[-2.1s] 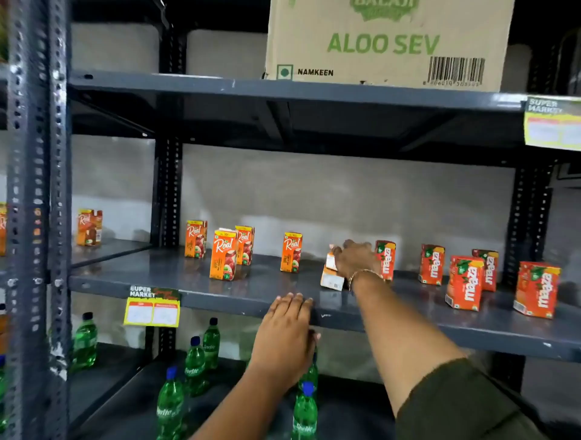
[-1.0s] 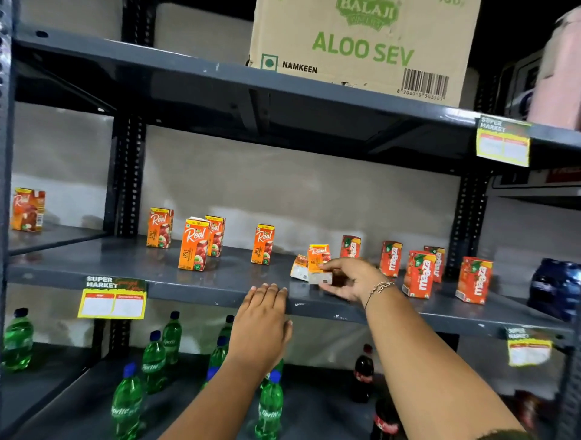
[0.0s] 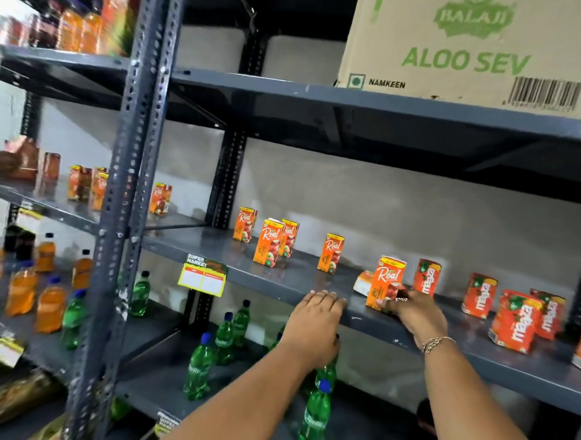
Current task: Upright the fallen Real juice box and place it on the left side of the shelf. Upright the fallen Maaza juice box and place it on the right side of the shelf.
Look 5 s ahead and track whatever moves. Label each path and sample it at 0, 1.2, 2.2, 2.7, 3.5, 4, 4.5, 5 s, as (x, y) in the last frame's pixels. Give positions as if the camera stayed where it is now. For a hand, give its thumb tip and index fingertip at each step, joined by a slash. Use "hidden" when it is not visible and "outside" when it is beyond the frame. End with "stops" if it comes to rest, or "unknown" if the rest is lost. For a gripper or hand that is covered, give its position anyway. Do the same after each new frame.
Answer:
orange Real juice box: (386, 284) (220, 229) stops
orange Real juice box: (364, 283) (364, 283) (364, 283) (364, 283) (365, 281) (365, 279) (371, 273) (325, 256)
left hand: (338, 332)/(344, 292) (200, 264)/(194, 269) (196, 268)/(202, 264) (201, 270)/(203, 264) (304, 299)/(299, 297) (304, 297)/(300, 294) (305, 301)/(300, 299) (282, 298)/(283, 281)
right hand: (378, 301)/(388, 298) (209, 239)/(223, 241) (213, 242)/(226, 246) (215, 241)/(236, 242) (383, 278)/(389, 289) (364, 277)/(374, 290) (357, 287)/(367, 287) (314, 275)/(327, 271)

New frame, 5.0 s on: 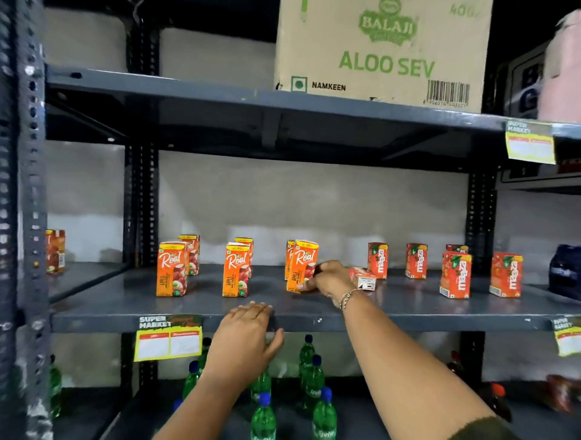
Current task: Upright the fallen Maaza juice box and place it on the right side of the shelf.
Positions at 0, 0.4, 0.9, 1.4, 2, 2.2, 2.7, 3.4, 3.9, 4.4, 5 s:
red Maaza juice box: (362, 279) (362, 279) (362, 279) (362, 279) (363, 279) (362, 278) (361, 270) (398, 263) (400, 274) stops
left hand: (285, 329)/(272, 308) (277, 328)/(270, 295) (276, 323)/(271, 295) (298, 318)/(285, 324) (374, 294)/(352, 300) (372, 308)/(353, 315) (375, 325)/(353, 311) (375, 323)/(351, 316) (390, 318)/(372, 322) (395, 330)/(369, 316) (394, 328)/(369, 315)
right hand: (295, 290)/(305, 281) (298, 296)/(303, 292) (295, 291)/(302, 287) (333, 285)/(331, 277) (366, 268)/(377, 273) (361, 270)/(376, 277) (363, 285)/(364, 281) (399, 284)/(402, 277) (406, 293)/(405, 283) stops

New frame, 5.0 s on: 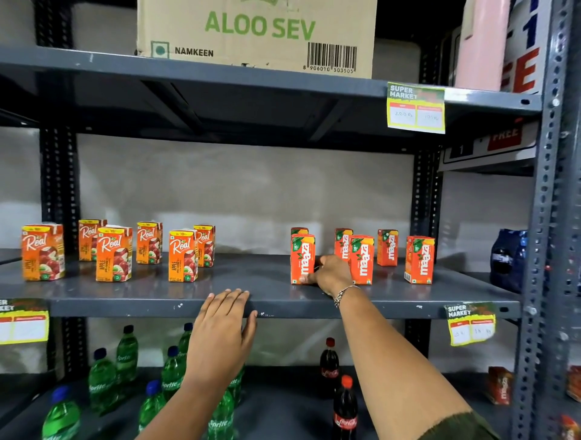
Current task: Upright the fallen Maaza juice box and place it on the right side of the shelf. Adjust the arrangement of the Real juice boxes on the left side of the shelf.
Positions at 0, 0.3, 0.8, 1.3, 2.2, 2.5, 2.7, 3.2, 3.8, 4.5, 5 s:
orange Real juice box: (43, 252) (43, 252) (43, 252) (43, 252) (47, 252) (54, 253) (55, 253) (47, 253) (51, 252) stops
left hand: (255, 313)/(244, 301) (254, 314)/(244, 301) (253, 315)/(244, 302) (251, 312)/(249, 286) (29, 272)/(28, 249) (44, 271)/(49, 258) (46, 266)/(50, 256) (38, 265)/(44, 257) (40, 265)/(50, 257) (42, 267)/(52, 258) (36, 269)/(49, 259)
right hand: (301, 277)/(310, 269) (298, 277)/(308, 269) (300, 278)/(309, 270) (298, 253)/(323, 254) (95, 278)/(124, 261) (105, 274)/(124, 261) (104, 272)/(119, 261) (102, 272)/(122, 261) stops

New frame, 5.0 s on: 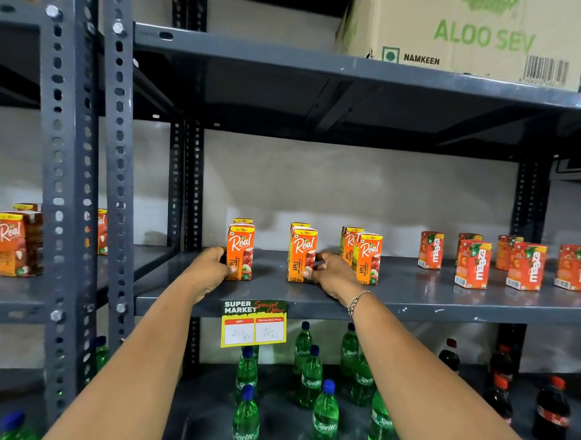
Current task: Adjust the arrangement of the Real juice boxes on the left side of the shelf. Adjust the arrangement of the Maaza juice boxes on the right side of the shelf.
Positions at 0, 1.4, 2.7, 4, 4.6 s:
left hand: (234, 269)/(236, 259) (299, 276)/(296, 271) (301, 273)/(297, 273) (480, 284)/(460, 270) (475, 280)/(463, 273)
right hand: (300, 273)/(307, 262) (365, 281)/(367, 270) (365, 280)/(367, 269) (529, 286)/(525, 270) (526, 285)/(528, 271)

